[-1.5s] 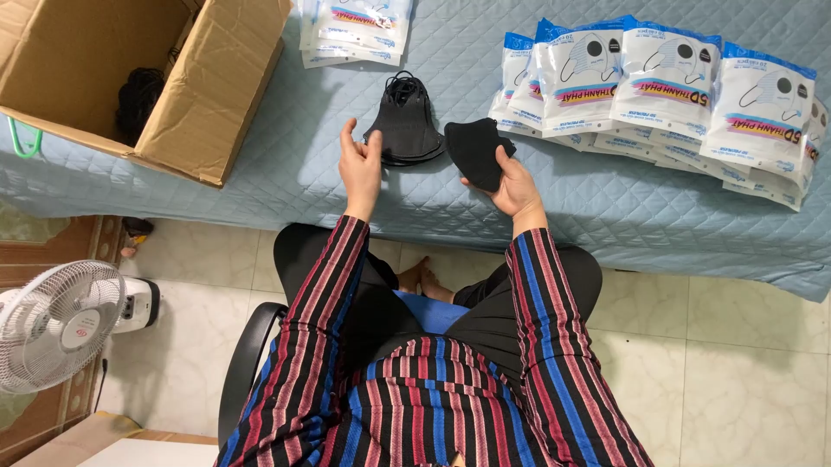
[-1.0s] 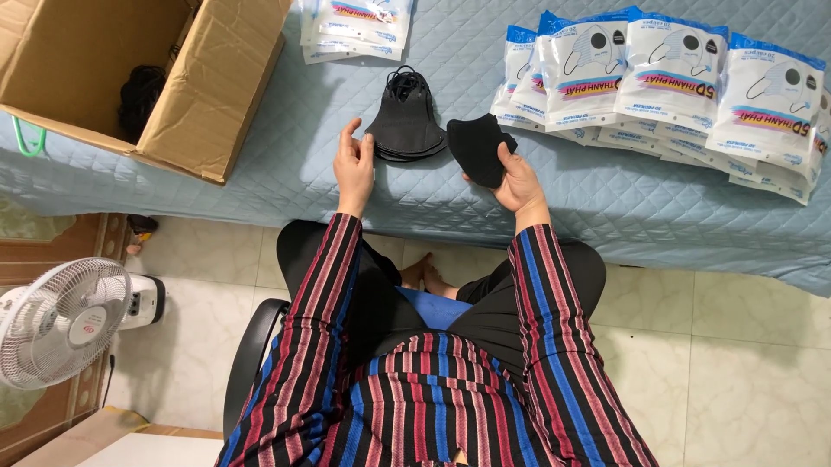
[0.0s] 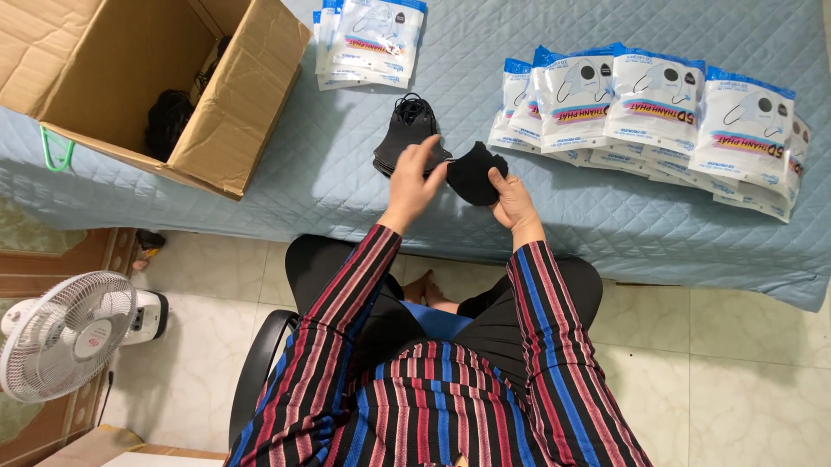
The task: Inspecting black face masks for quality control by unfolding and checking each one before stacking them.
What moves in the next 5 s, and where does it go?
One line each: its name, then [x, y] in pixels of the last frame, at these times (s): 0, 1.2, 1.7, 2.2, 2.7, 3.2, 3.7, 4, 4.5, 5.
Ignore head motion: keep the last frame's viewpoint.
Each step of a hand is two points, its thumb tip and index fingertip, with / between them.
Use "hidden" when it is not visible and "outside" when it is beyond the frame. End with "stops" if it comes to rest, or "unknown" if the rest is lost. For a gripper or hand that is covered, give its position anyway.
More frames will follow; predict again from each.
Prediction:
stack of black face masks: [408, 136] [408, 136] [408, 136] [408, 136] [407, 150] [410, 159] [384, 196] [361, 188] [334, 141] [333, 138]
black face mask: [475, 174] [434, 120] [412, 140] hidden hidden hidden hidden hidden hidden hidden
black face mask: hidden [463, 170] [471, 166] [419, 141] hidden hidden hidden hidden hidden hidden
left hand: [449, 165]/[438, 137] [401, 119]/[405, 103] [381, 151]/[378, 139] [371, 147]/[374, 132] [397, 163]/[384, 138] [401, 183]/[391, 138] [409, 214]/[400, 140] [382, 200]/[379, 161] [347, 146]/[337, 129] [347, 145]/[337, 128]
right hand: [489, 167]/[479, 163] [478, 168]/[475, 173] [489, 166]/[487, 165] [443, 134]/[443, 134] [413, 158]/[447, 143] [407, 159]/[427, 164] [396, 196]/[410, 189] [373, 178]/[375, 154] [379, 65]/[382, 37] [384, 70]/[391, 73]

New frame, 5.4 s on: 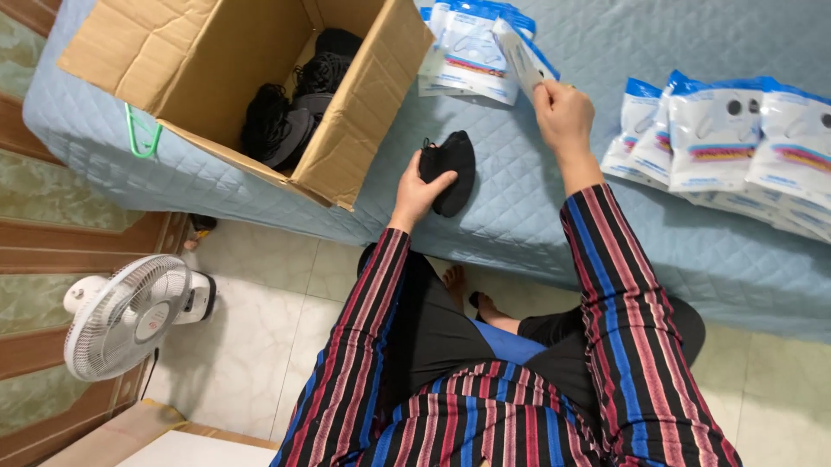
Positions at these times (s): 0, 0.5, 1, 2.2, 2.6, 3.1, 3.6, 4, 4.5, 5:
stack of black face masks: [449, 173] [444, 186] [493, 260] [518, 324] [531, 347] [575, 408] [533, 346] [542, 359] [535, 348] [515, 325]
white and blue mask pouch: [525, 62] [534, 163] [536, 204] [620, 289] [634, 295] [587, 275] [597, 301] [616, 302] [604, 303] [597, 287]
left hand: [454, 173]/[441, 152] [453, 187]/[429, 163] [503, 266]/[491, 229] [530, 328]/[529, 267] [545, 354]/[555, 308] [594, 433]/[613, 368] [545, 351]/[548, 304] [572, 342]/[559, 306] [552, 328]/[542, 297] [520, 296]/[512, 283]
right hand: [543, 87]/[545, 104] [515, 204]/[515, 193] [518, 231]/[522, 232] [562, 313]/[573, 326] [557, 312]/[568, 329] [559, 330]/[566, 329] [578, 341]/[585, 350] [562, 332]/[568, 337] [554, 330]/[558, 335] [547, 332]/[551, 338]

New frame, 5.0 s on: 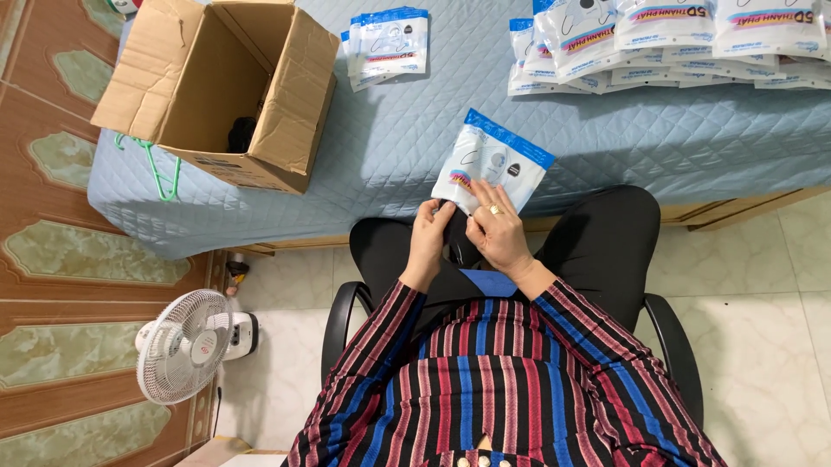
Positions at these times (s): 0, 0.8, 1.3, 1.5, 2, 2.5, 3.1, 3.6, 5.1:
white and blue mask pouch: [492, 166] [465, 186] [459, 214] [456, 226] [479, 163] [592, 82] outside [719, 12] hidden
left hand: [449, 204]/[447, 201] [461, 216]/[461, 203] [408, 189]/[417, 200] [439, 216]/[448, 218] [463, 184]/[450, 157] [468, 151]/[460, 126] [467, 158]/[453, 133] [486, 173]/[474, 138] [288, 125]/[307, 107]
right hand: [466, 216]/[477, 223] [454, 224]/[463, 225] [467, 226]/[485, 234] [457, 254]/[466, 253] [502, 189]/[504, 209] [608, 116]/[605, 122] [728, 13]/[712, 23] [475, 122]/[475, 113] [393, 152]/[393, 125]

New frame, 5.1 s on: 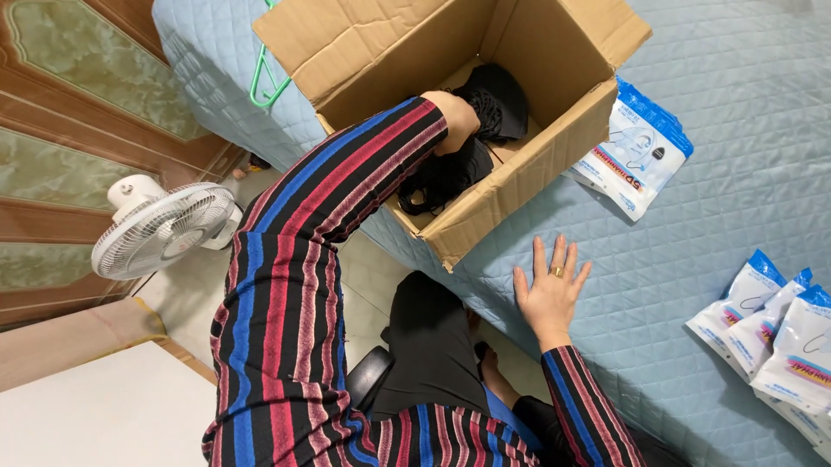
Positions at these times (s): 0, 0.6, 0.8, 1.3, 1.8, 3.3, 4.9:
open cardboard box: [467, 110] [467, 110] [467, 110] [440, 122] [434, 217] [426, 211] [458, 243]
thick bundle of black face masks: [422, 188] [422, 188] [422, 188] [422, 188] [422, 188] [393, 262] [427, 358]
left hand: [435, 151]/[467, 134] [454, 129]/[467, 122] [420, 137]/[423, 137] [451, 257]/[434, 247] [477, 359]/[458, 321] [384, 249]/[403, 246] [399, 344]/[399, 326]
right hand: [517, 269]/[539, 239] [515, 270]/[535, 240] [515, 271]/[535, 240] [518, 270]/[540, 241] [492, 255]/[553, 212] [491, 251]/[541, 201] [602, 378]/[578, 362]

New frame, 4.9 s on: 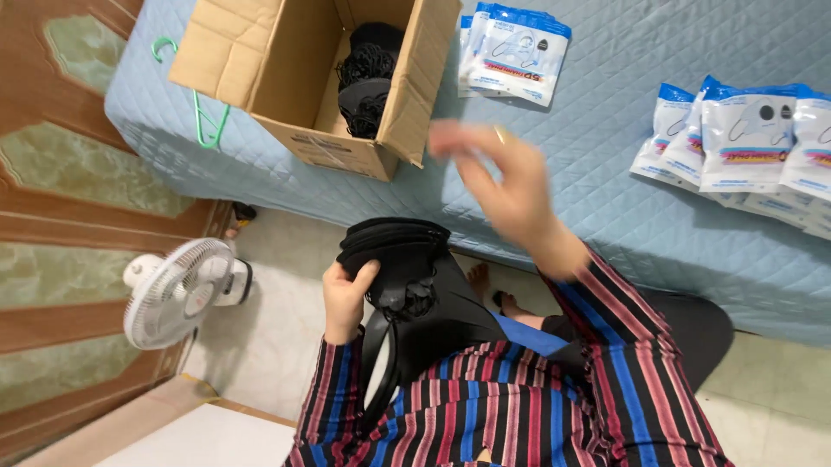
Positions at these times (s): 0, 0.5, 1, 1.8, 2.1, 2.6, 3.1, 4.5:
thick bundle of black face masks: [396, 259] [460, 293] [481, 322] [527, 331] [553, 315] [572, 279] [583, 265] [610, 198]
left hand: [374, 262]/[370, 250] [445, 284]/[440, 272] [461, 311]/[460, 303] [510, 320]/[504, 310] [545, 301]/[532, 262] [538, 272]/[537, 253] [545, 236]/[523, 207] [566, 214]/[549, 197]

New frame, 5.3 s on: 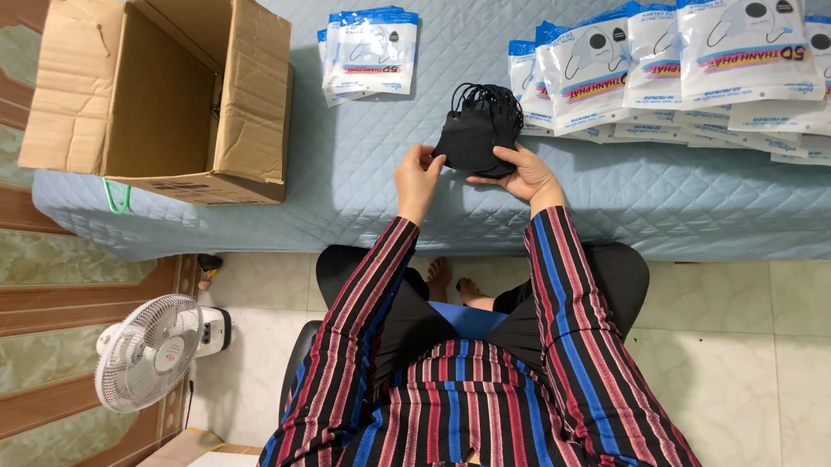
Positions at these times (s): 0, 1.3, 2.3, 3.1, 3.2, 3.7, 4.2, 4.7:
black face mask: [465, 140] [406, 148] [404, 141] stops
black face mask: hidden hidden hidden hidden hidden hidden [463, 139] [440, 131]
left hand: [442, 159]/[433, 152] [384, 157]/[386, 154] [444, 160]/[432, 129] [435, 154]/[425, 128] [432, 154]/[427, 131] [452, 155]/[435, 132] [446, 154]/[441, 151] [415, 149]/[414, 136]

